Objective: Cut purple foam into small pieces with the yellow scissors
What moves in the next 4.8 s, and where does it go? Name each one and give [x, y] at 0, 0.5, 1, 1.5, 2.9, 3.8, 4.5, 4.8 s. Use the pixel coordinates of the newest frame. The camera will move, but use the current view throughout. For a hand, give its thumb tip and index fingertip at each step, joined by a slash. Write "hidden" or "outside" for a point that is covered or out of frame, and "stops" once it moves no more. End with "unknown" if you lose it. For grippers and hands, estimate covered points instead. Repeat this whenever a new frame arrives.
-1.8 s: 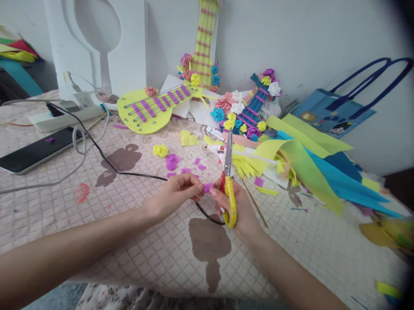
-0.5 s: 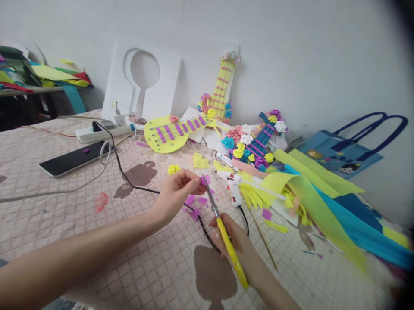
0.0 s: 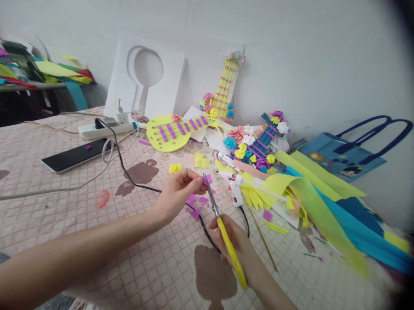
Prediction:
yellow-handled scissors: [219, 220] [219, 219] [221, 218] [240, 206] [238, 204] [234, 206] [230, 209] [237, 204]
small purple foam piece: [207, 180] [207, 179] [206, 181] [216, 221] [216, 218] [213, 222] [212, 222] [217, 219]
left hand: [204, 178]/[200, 183] [204, 178]/[200, 183] [207, 181]/[202, 187] [222, 219]/[214, 223] [218, 219]/[215, 210] [211, 222]/[214, 216] [211, 223]/[214, 212] [211, 223]/[219, 220]
right hand: [208, 229]/[215, 235] [207, 227]/[217, 237] [215, 223]/[216, 233] [222, 221]/[228, 217] [223, 215]/[227, 217] [220, 219]/[226, 218] [215, 225]/[222, 218] [223, 221]/[228, 217]

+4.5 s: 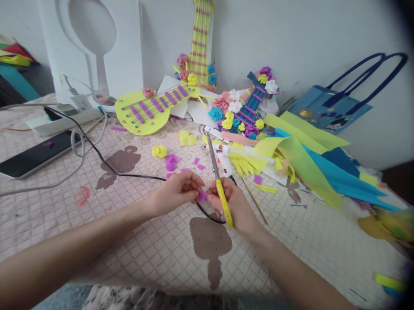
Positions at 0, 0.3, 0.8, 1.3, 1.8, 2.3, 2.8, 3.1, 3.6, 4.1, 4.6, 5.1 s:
yellow-handled scissors: [218, 181] [224, 175] [222, 177] [221, 178] [221, 179] [222, 179] [219, 181] [223, 179] stops
left hand: [200, 197]/[202, 187] [200, 197]/[207, 193] [208, 196]/[205, 196] [209, 196]/[203, 194] [210, 197]/[205, 190] [209, 197]/[205, 190] [208, 202]/[204, 189] [211, 204]/[206, 194] [210, 187]/[208, 202] [216, 205]/[209, 206] [213, 195]/[206, 199] [210, 193]/[204, 198]
right hand: [204, 199]/[212, 190] [211, 193]/[217, 189] [210, 195]/[215, 190] [206, 199]/[213, 190] [206, 200]/[213, 191] [206, 198]/[214, 192] [204, 199]/[214, 191] [207, 193]/[216, 188] stops

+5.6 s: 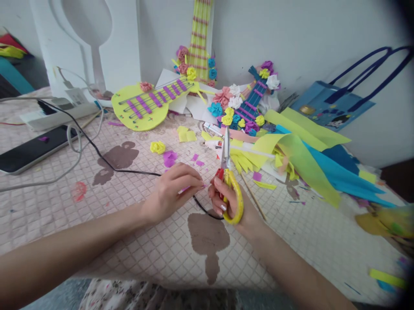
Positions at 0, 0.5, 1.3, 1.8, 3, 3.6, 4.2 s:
yellow-handled scissors: [226, 171] [224, 174] [211, 188] [209, 188] [223, 173] [229, 173] [229, 174]
small purple foam piece: [203, 185] [207, 188] [192, 158] [191, 158] [201, 177] [206, 190] [207, 192]
left hand: [200, 188]/[203, 190] [204, 182]/[202, 189] [192, 161]/[187, 167] [191, 159]/[186, 166] [201, 176]/[195, 183] [207, 191]/[200, 196] [209, 194]/[201, 198]
right hand: [214, 179]/[216, 187] [206, 189]/[215, 184] [201, 197]/[205, 202] [199, 198]/[207, 204] [214, 181]/[213, 192] [209, 189]/[213, 186] [209, 189]/[214, 185]

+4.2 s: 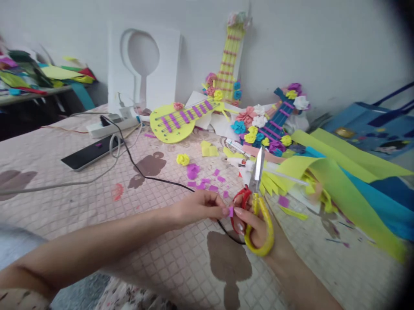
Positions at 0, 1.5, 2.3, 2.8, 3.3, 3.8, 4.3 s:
yellow-handled scissors: [255, 195] [250, 195] [246, 197] [249, 201] [233, 207] stops
small purple foam piece: [231, 211] [227, 208] [227, 210] [221, 188] [213, 176] stops
left hand: [235, 214]/[223, 216] [228, 205]/[220, 209] [231, 208]/[221, 213] [223, 188]/[214, 191] [218, 175]/[208, 178] stops
right hand: [233, 208]/[237, 204] [232, 208]/[236, 205] [229, 215]/[234, 206] [236, 206]/[235, 211] [222, 221]/[229, 223] stops

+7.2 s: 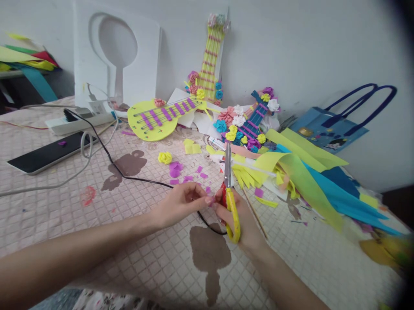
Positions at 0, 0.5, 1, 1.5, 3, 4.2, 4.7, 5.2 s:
yellow-handled scissors: [228, 189] [226, 197] [212, 204] [211, 204] [212, 203] [216, 204] stops
small purple foam piece: [210, 201] [199, 180] [191, 170] [191, 170] [190, 169] [192, 169] [193, 172] [192, 172]
left hand: [214, 200]/[207, 204] [203, 180]/[194, 185] [195, 170]/[186, 175] [194, 169]/[187, 175] [194, 170]/[186, 174] [194, 167]/[187, 173] [195, 171]/[188, 175] [196, 171]/[189, 175]
right hand: [208, 204]/[218, 200] [214, 202]/[213, 207] [200, 212]/[207, 217] [201, 214]/[208, 217] [200, 212]/[209, 218] [203, 215]/[214, 218] [205, 216]/[213, 220] [207, 215]/[215, 219]

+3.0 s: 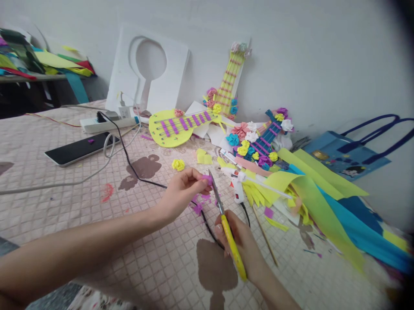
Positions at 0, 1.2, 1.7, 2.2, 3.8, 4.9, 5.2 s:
yellow-handled scissors: [224, 217] [227, 218] [227, 218] [227, 219] hidden [240, 206] [240, 205]
small purple foam piece: [207, 180] [209, 180] [209, 183] [209, 183] [207, 184] [219, 213] [219, 215]
left hand: [211, 182]/[203, 184] [211, 178]/[203, 183] [211, 182]/[204, 185] [212, 183]/[205, 186] [211, 184]/[202, 185] [225, 214]/[212, 217] [222, 208]/[218, 212]

